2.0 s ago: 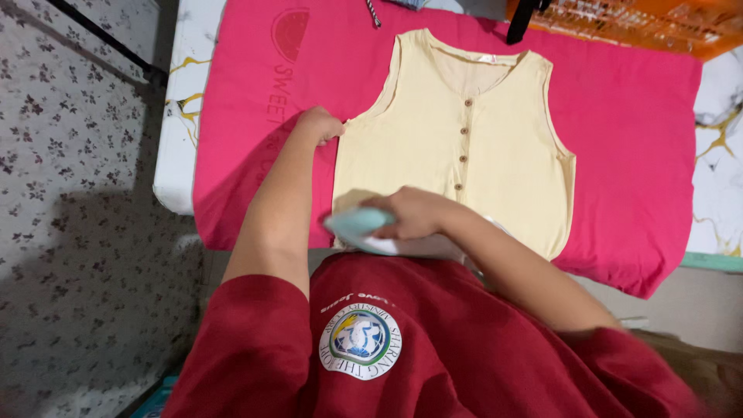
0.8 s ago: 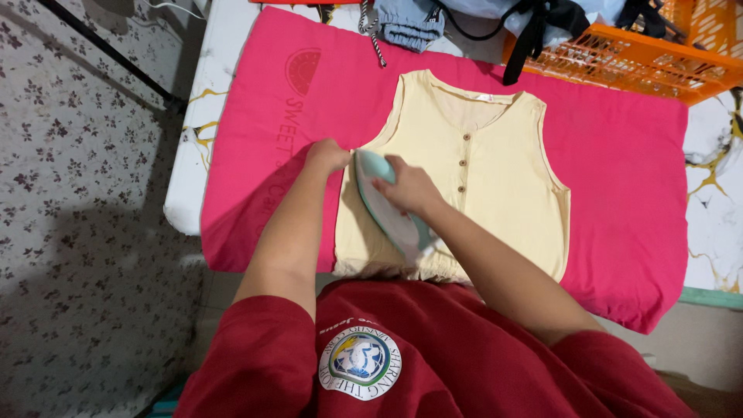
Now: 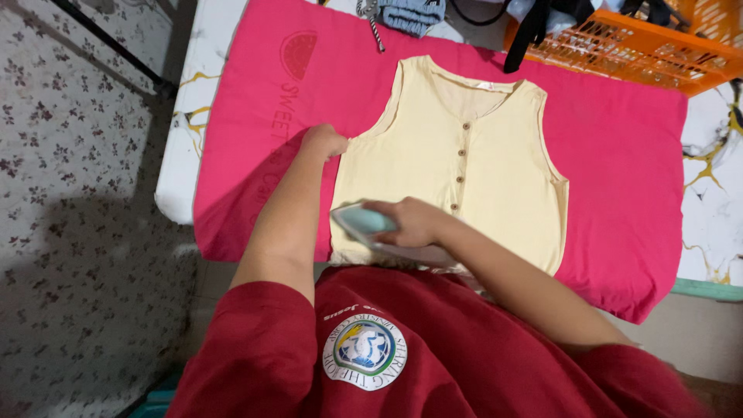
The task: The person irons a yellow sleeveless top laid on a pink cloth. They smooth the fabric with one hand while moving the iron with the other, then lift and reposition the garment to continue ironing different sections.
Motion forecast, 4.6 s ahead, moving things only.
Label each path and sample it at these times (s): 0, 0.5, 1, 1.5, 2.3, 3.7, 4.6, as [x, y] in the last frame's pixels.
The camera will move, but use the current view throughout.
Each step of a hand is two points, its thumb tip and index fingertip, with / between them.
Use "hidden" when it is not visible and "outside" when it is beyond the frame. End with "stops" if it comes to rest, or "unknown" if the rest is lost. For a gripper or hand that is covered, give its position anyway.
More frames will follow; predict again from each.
mint green and white iron: [395, 235] [403, 192] [411, 172] [409, 170] [427, 175] [489, 169] [504, 175]
left hand: [347, 146]/[335, 148] [344, 141]/[337, 146] [345, 140]/[341, 141] [346, 145]/[338, 143] [454, 153]/[437, 116] [417, 144]/[421, 125] [427, 173]/[419, 133]
right hand: [381, 243]/[365, 206] [385, 165]/[400, 136] [405, 139]/[417, 113] [405, 125]/[429, 111] [488, 157]/[484, 148] [473, 157]/[477, 121] [496, 163]/[496, 134]

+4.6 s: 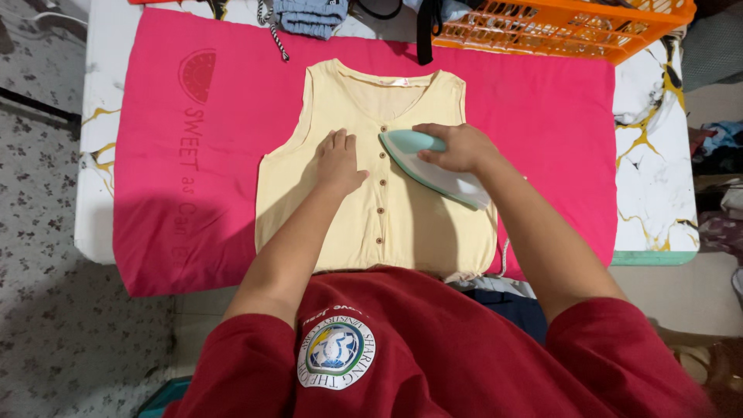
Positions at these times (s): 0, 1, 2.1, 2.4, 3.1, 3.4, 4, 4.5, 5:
mint green and white iron: [434, 168] [443, 185] [435, 210] [442, 213] [447, 201] [386, 155] [348, 196] [353, 192] [397, 230]
left hand: [367, 175]/[352, 136] [362, 186]/[354, 138] [345, 167]/[356, 140] [347, 167]/[357, 140] [338, 155]/[347, 143] [308, 115]/[312, 105] [347, 159]/[357, 136] [374, 184]/[357, 162] [406, 234]/[412, 215]
right hand: [424, 157]/[422, 129] [427, 182]/[417, 151] [419, 221]/[405, 190] [428, 218]/[418, 186] [435, 206]/[429, 166] [375, 151]/[379, 101] [360, 173]/[376, 151] [457, 134]/[465, 112] [410, 238]/[412, 167]

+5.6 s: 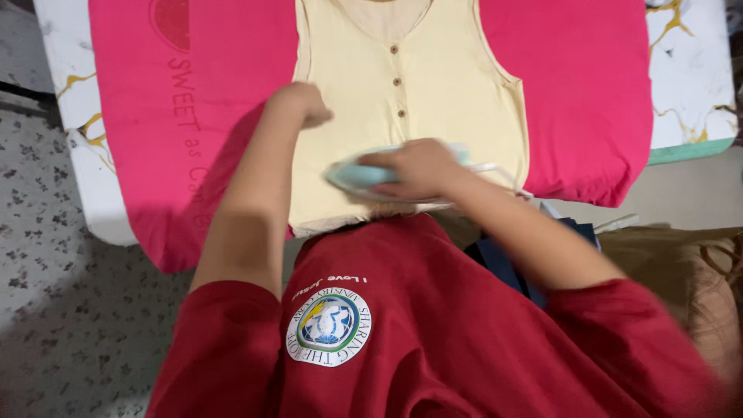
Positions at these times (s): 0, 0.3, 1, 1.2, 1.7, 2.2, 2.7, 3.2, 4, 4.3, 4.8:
mint green and white iron: [397, 174] [393, 177] [468, 162] [414, 138] [418, 169] [425, 187] [467, 195] [406, 133] [431, 184] [425, 186] [349, 133]
left hand: [323, 111]/[309, 106] [324, 119]/[303, 108] [316, 113]/[298, 98] [314, 97]/[303, 74] [333, 98]/[324, 66] [333, 96]/[323, 68] [333, 97]/[325, 70] [325, 97]/[325, 71] [327, 92]/[326, 71] [313, 95]/[321, 81] [270, 117]/[258, 98]
right hand: [376, 195]/[360, 163] [385, 212]/[360, 183] [457, 165]/[446, 129] [397, 130]/[405, 88] [394, 154]/[385, 121] [404, 180]/[391, 145] [450, 194]/[427, 160] [392, 108]/[398, 74] [404, 205]/[382, 178] [404, 194]/[384, 163] [320, 104]/[324, 73]

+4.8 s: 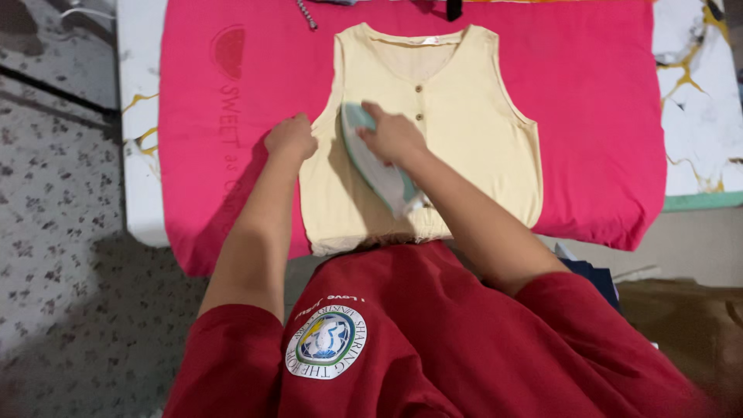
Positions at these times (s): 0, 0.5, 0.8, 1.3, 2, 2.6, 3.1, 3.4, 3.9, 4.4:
mint green and white iron: [381, 159] [364, 179] [363, 205] [339, 209] [385, 77] [383, 63] [486, 119] [485, 77] [495, 153] [543, 174]
left hand: [308, 139]/[299, 122] [288, 130]/[280, 118] [289, 102]/[282, 92] [307, 78]/[302, 75] [339, 119]/[337, 113] [333, 110]/[334, 104] [434, 108]/[421, 70] [433, 110]/[421, 75] [438, 107]/[424, 72] [480, 140]/[472, 102]
right hand: [358, 131]/[363, 104] [334, 163]/[329, 132] [334, 198]/[315, 169] [319, 234]/[289, 212] [364, 35]/[370, 13] [364, 30]/[369, 1] [477, 83]/[487, 58] [488, 34]/[503, 18] [494, 118]/[505, 99] [554, 136]/[571, 117]

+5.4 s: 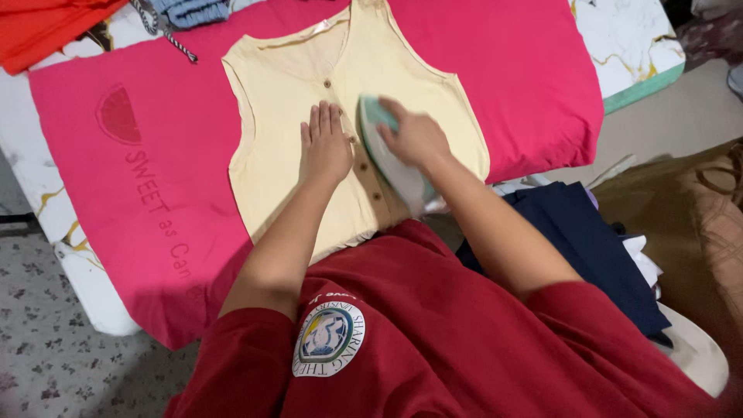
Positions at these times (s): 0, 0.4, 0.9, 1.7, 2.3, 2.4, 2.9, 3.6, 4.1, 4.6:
mint green and white iron: [397, 156] [405, 182] [428, 174] [390, 135] [521, 97] [545, 70] [436, 116] [377, 97] [394, 107] [421, 95]
left hand: [346, 138]/[332, 107] [348, 135]/[334, 102] [345, 146]/[330, 109] [345, 142]/[325, 111] [460, 117]/[452, 70] [473, 113]/[466, 66] [373, 114]/[350, 74] [334, 105]/[332, 73] [335, 92]/[337, 68] [356, 61]/[340, 51]
right hand: [377, 130]/[378, 99] [388, 158]/[388, 128] [414, 149]/[416, 118] [370, 108]/[368, 78] [517, 97]/[544, 63] [538, 77]/[566, 33] [421, 105]/[422, 61] [357, 84]/[347, 41] [379, 87]/[375, 45] [406, 81]/[406, 33]

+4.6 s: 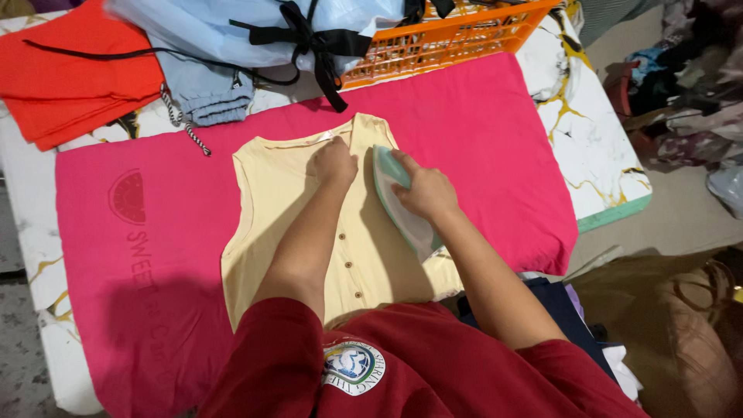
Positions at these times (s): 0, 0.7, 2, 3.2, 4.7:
mint green and white iron: [407, 201] [406, 190] [415, 211] [397, 198] [390, 196]
left hand: [354, 157]/[341, 146] [360, 124]/[355, 126] [352, 153]/[345, 150] [361, 144]/[347, 149] [341, 140]/[343, 139]
right hand: [396, 189]/[398, 149] [395, 180]/[397, 139] [404, 198]/[406, 157] [380, 193]/[370, 155] [376, 176]/[377, 139]

